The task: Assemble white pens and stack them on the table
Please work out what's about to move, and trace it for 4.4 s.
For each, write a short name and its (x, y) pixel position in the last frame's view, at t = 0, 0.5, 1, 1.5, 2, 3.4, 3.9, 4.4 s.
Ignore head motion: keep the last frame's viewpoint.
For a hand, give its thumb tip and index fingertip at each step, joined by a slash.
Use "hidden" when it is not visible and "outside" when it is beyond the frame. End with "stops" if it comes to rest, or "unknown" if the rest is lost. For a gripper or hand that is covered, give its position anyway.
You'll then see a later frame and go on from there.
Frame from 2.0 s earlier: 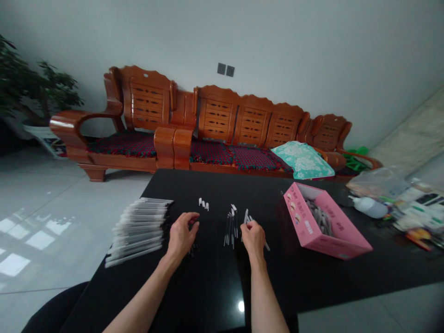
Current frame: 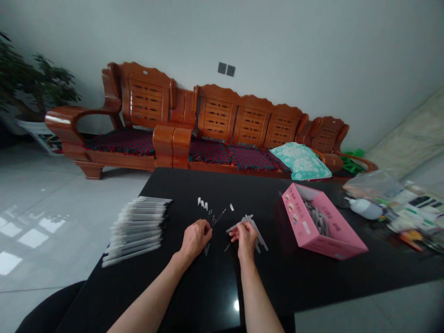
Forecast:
translucent white pen barrel: (239, 224) (246, 220) (240, 218) (246, 219) (239, 219) (232, 222) (226, 223) (225, 222)
thin ink refill: (216, 220) (203, 211) (216, 220) (219, 222) (222, 224) hidden hidden hidden
left hand: (209, 229)/(209, 230) (203, 219)/(201, 223) (204, 225)/(204, 224) (204, 228)/(205, 227) (208, 231)/(211, 226) (202, 237)/(204, 234) (204, 226)/(206, 224) (206, 226)/(205, 226)
right hand: (239, 222)/(238, 225) (242, 220)/(242, 222) (240, 216)/(239, 218) (244, 218)/(244, 219) (238, 220)/(238, 219) (231, 222)/(231, 220) (226, 223)/(227, 221) (224, 223)/(225, 220)

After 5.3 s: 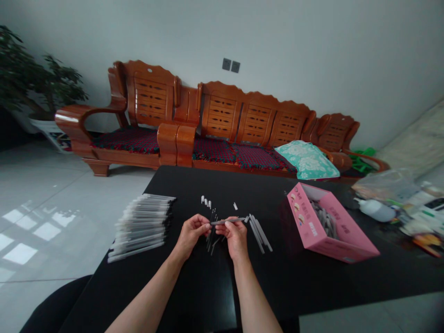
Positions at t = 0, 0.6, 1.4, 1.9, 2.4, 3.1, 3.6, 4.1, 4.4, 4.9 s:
translucent white pen barrel: (228, 221) (228, 221) (227, 222) (227, 221) (227, 221) (227, 221) (226, 221) (249, 222) stops
small black pen tip: (212, 224) (211, 224) (211, 224) (211, 224) (211, 225) (211, 225) (210, 226) (231, 221) stops
left hand: (211, 224)/(209, 224) (209, 222)/(208, 229) (211, 225)/(209, 218) (211, 226)/(209, 212) (210, 223)/(209, 212) (212, 226)/(210, 212) (210, 225)/(211, 213) (221, 241)/(220, 238) (202, 225)/(204, 225) (206, 211)/(210, 203)
right hand: (226, 221)/(228, 220) (226, 221)/(229, 220) (226, 222)/(227, 220) (226, 221)/(227, 220) (226, 222)/(228, 221) (225, 222)/(227, 220) (226, 222)/(228, 220) (246, 222)/(248, 221) stops

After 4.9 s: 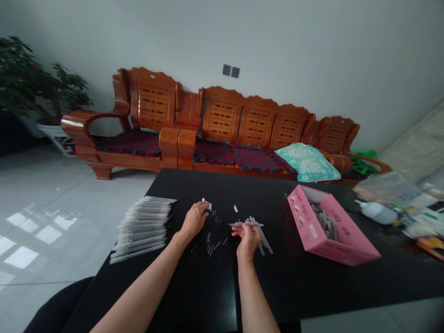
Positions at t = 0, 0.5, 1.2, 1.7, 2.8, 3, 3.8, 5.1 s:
translucent white pen barrel: (247, 224) (248, 225) (246, 223) (242, 223) (213, 232) (214, 232) (212, 231) hidden
small black pen tip: (230, 225) (232, 225) (229, 225) (224, 225) (202, 222) (202, 221) hidden hidden
bunch of white pen caps: (207, 203) (198, 219) stops
white pen cap: (235, 208) hidden hidden (195, 217) (199, 219) (199, 219) (201, 221) hidden
left hand: (207, 213)/(211, 205) (234, 214)/(238, 210) (200, 223)/(207, 216) (194, 219)/(194, 215) (198, 217)/(199, 215) (199, 218)/(200, 218) (203, 219)/(203, 219) unknown
right hand: (244, 223)/(246, 223) (246, 224)/(248, 223) (244, 223)/(245, 223) (239, 222)/(241, 222) (212, 234)/(207, 232) (212, 232)/(208, 231) (215, 230)/(210, 237) (222, 225)/(217, 229)

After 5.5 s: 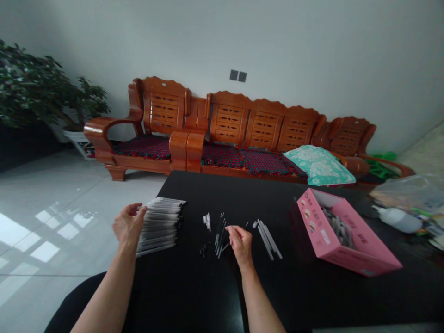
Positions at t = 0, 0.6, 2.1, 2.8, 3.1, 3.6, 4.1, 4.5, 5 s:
translucent white pen barrel: hidden (265, 234) (244, 223) (247, 223) (246, 224) (251, 223) (253, 222) (254, 222) (250, 223)
left hand: (146, 206)/(143, 206) (146, 208)/(143, 208) (210, 244)/(215, 242) (222, 244)/(221, 243) (223, 241)/(221, 241) (220, 233)/(219, 235) (212, 228)/(215, 227) (213, 229)/(216, 229) (214, 226)/(219, 224)
right hand: (231, 227)/(226, 231) (266, 233)/(263, 234) (240, 225)/(239, 227) (242, 225)/(241, 226) (242, 224)/(241, 226) (247, 223)/(246, 223) (250, 221)/(249, 221) (249, 221)/(248, 220) (245, 222)/(245, 222)

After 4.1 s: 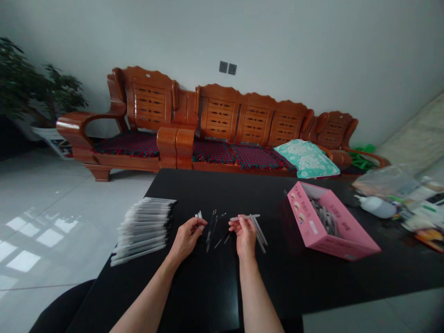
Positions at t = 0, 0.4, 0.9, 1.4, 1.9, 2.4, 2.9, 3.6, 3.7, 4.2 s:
translucent white pen barrel: (245, 217) (245, 218) (241, 219) (235, 220) (234, 221) (234, 221) (233, 220) (231, 223) stops
left hand: (203, 227)/(206, 225) (204, 228)/(208, 227) (205, 225)/(211, 222) (212, 224)/(216, 218) (208, 213)/(210, 200) (201, 238)/(203, 237) (208, 225)/(210, 223) stops
right hand: (241, 217)/(240, 216) (241, 217)/(240, 216) (237, 218)/(237, 218) (230, 220)/(230, 220) (231, 222)/(230, 222) (231, 221)/(229, 222) (231, 221)/(230, 221) (227, 223)/(226, 222) stops

